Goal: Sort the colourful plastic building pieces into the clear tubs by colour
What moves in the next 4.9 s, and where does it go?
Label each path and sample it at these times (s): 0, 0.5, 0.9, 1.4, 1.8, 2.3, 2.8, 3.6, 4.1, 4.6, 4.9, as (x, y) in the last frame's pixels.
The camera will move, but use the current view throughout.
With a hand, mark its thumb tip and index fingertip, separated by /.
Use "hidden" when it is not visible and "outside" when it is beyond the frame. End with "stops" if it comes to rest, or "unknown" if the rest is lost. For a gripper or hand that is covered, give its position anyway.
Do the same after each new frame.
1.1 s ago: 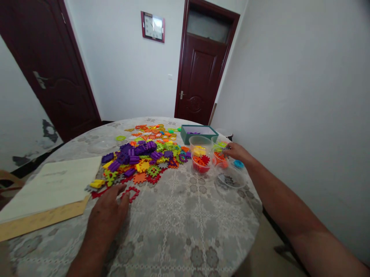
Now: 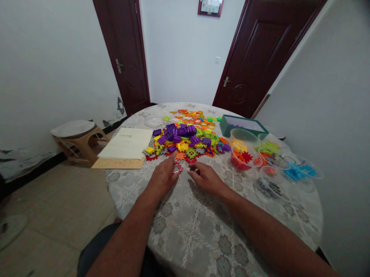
grey gear pieces: (280, 162) (273, 156) (270, 152) (268, 154) (280, 147) (272, 179) hidden hidden hidden hidden hidden
red gear piece: (191, 160) (191, 160) (191, 160) (191, 160) (191, 160) (191, 160) (191, 160) (189, 161) (186, 168) (180, 171) (174, 173)
left hand: (177, 172)/(176, 154) (176, 172)/(176, 159) (177, 171)/(175, 160) (177, 172)/(176, 164) (177, 172)/(176, 165) (178, 171)/(176, 159) (182, 171)/(181, 153) (180, 168)/(178, 170) (176, 168)/(172, 162) (181, 170)/(180, 165) (177, 169)/(176, 163)
right hand: (190, 173)/(186, 169) (256, 145)/(253, 142) (270, 160)/(266, 151) (269, 162)/(267, 158) (274, 152)/(274, 151) (281, 169)/(279, 168) (233, 172)/(230, 173) (189, 167)/(187, 163) (189, 174)/(188, 174) (184, 177)/(181, 173) (184, 175)/(181, 163)

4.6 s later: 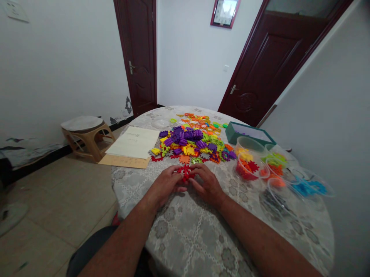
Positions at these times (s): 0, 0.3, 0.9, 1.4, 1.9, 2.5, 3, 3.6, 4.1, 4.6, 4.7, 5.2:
red toothed ring piece: (182, 172) (180, 172) (179, 172) (180, 171) (183, 171) (198, 182) (252, 154) hidden hidden hidden hidden hidden
red gear piece: (187, 174) (181, 175) (180, 175) (181, 175) (183, 174) (198, 185) (251, 157) hidden hidden hidden hidden hidden
lime green square gear: (197, 162) (197, 162) (199, 170) (242, 161) (284, 148) hidden hidden hidden hidden hidden hidden hidden
left hand: (190, 173)/(188, 168) (185, 172)/(184, 166) (182, 172)/(181, 164) (183, 173)/(181, 164) (185, 175)/(185, 163) (202, 186)/(200, 169) (205, 180)/(200, 174) (183, 168)/(182, 162) (193, 164)/(187, 158) (189, 160)/(187, 156) (190, 160)/(187, 156) (193, 162)/(190, 156)
right hand: (192, 180)/(189, 176) (191, 178)/(190, 166) (198, 176)/(201, 172) (242, 165)/(242, 158) (284, 147)/(281, 143) (204, 186)/(202, 176) (254, 159)/(252, 153) (203, 197)/(200, 196) (203, 198)/(201, 197) (199, 197)/(198, 193) stops

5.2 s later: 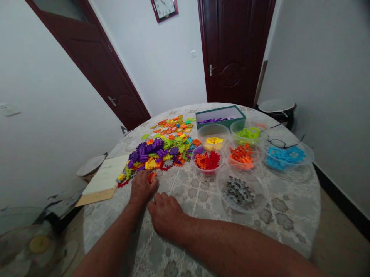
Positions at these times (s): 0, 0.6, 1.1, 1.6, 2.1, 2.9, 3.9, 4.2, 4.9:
orange gear piece: (152, 176) (154, 178) (153, 183) (156, 183) (160, 177) hidden hidden hidden hidden
red toothed frame piece: (122, 184) (122, 184) (122, 184) (122, 184) (122, 184) (122, 184) (122, 184) (122, 184) (127, 191)
left hand: (154, 177)/(152, 172) (155, 179)/(154, 173) (158, 186)/(154, 174) (162, 189)/(159, 179) (159, 183)/(160, 177) (159, 183)/(161, 180) (157, 188)/(160, 187) (154, 184)/(157, 183) (130, 166)/(130, 160)
right hand: (154, 213)/(153, 210) (156, 213)/(153, 208) (164, 190)/(156, 182) (162, 190)/(155, 187) (163, 189)/(158, 184) (215, 158)/(216, 147) (158, 205)/(146, 189) (159, 202)/(149, 187) (161, 203)/(154, 192)

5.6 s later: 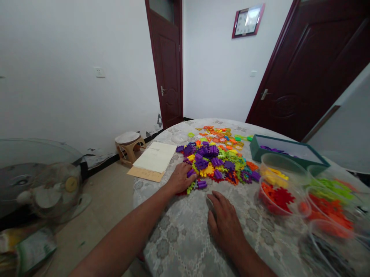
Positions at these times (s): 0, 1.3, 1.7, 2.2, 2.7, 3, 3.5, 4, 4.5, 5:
purple ridged block: (201, 184) (221, 191) (228, 189) (229, 191) (232, 191) (230, 194) (236, 189) (226, 198) (230, 197) (231, 197)
red toothed frame piece: (182, 192) hidden (223, 213) stops
lime green toothed piece: (191, 187) (216, 208) hidden hidden hidden (237, 218) stops
left hand: (196, 175)/(194, 169) (212, 186)/(214, 183) (217, 194)/(219, 188) (216, 194)/(218, 188) (219, 196)/(218, 191) (216, 197)/(218, 193) (214, 194)/(216, 194) (222, 201)/(226, 192) (202, 177)/(207, 169) (197, 178)/(199, 171)
right hand: (213, 212)/(208, 197) (214, 211)/(213, 192) (228, 205)/(223, 191) (231, 203)/(224, 192) (237, 199)/(230, 186) (235, 198)/(229, 187) (242, 195)/(239, 186) (232, 202)/(228, 195) (231, 200)/(230, 189) (233, 200)/(229, 194)

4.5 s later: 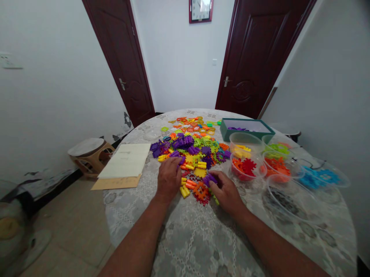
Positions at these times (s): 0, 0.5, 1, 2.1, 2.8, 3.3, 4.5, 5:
purple ridged block: (209, 180) (210, 180) (210, 178) (209, 182) (209, 183) (220, 171) (215, 175) (208, 176)
purple ridged block: (176, 167) (178, 168) (180, 169) (183, 166) (205, 183) (217, 174) hidden hidden
purple ridged block: hidden hidden hidden hidden (172, 161) hidden (172, 163) (191, 172)
left hand: (181, 169)/(185, 160) (177, 171)/(178, 164) (181, 172)/(181, 165) (182, 171)/(183, 159) (202, 186)/(207, 177) (184, 169)/(181, 160) (172, 167)/(171, 162) (191, 177)/(193, 168)
right hand: (210, 182)/(208, 173) (212, 182)/(208, 177) (212, 180)/(209, 176) (210, 181)/(206, 175) (209, 184)/(208, 178) (225, 173)/(216, 166) (218, 179)/(214, 172) (204, 178)/(202, 168)

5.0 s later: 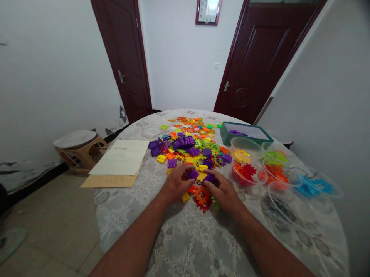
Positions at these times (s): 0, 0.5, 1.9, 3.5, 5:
purple ridged block: (210, 179) (205, 183) (208, 180) (233, 132) hidden
purple ridged block: (193, 174) (199, 182) hidden hidden hidden
purple ridged block: (172, 163) (172, 163) (188, 169) hidden hidden
orange square gear: (202, 195) (202, 195) (202, 195) (202, 195) (220, 180)
left hand: (192, 180)/(195, 170) (201, 188)/(204, 180) (189, 170)/(188, 166) (176, 162)/(176, 164) (194, 188)/(194, 187)
right hand: (206, 181)/(203, 171) (202, 185)/(199, 176) (209, 182)/(206, 179) unknown

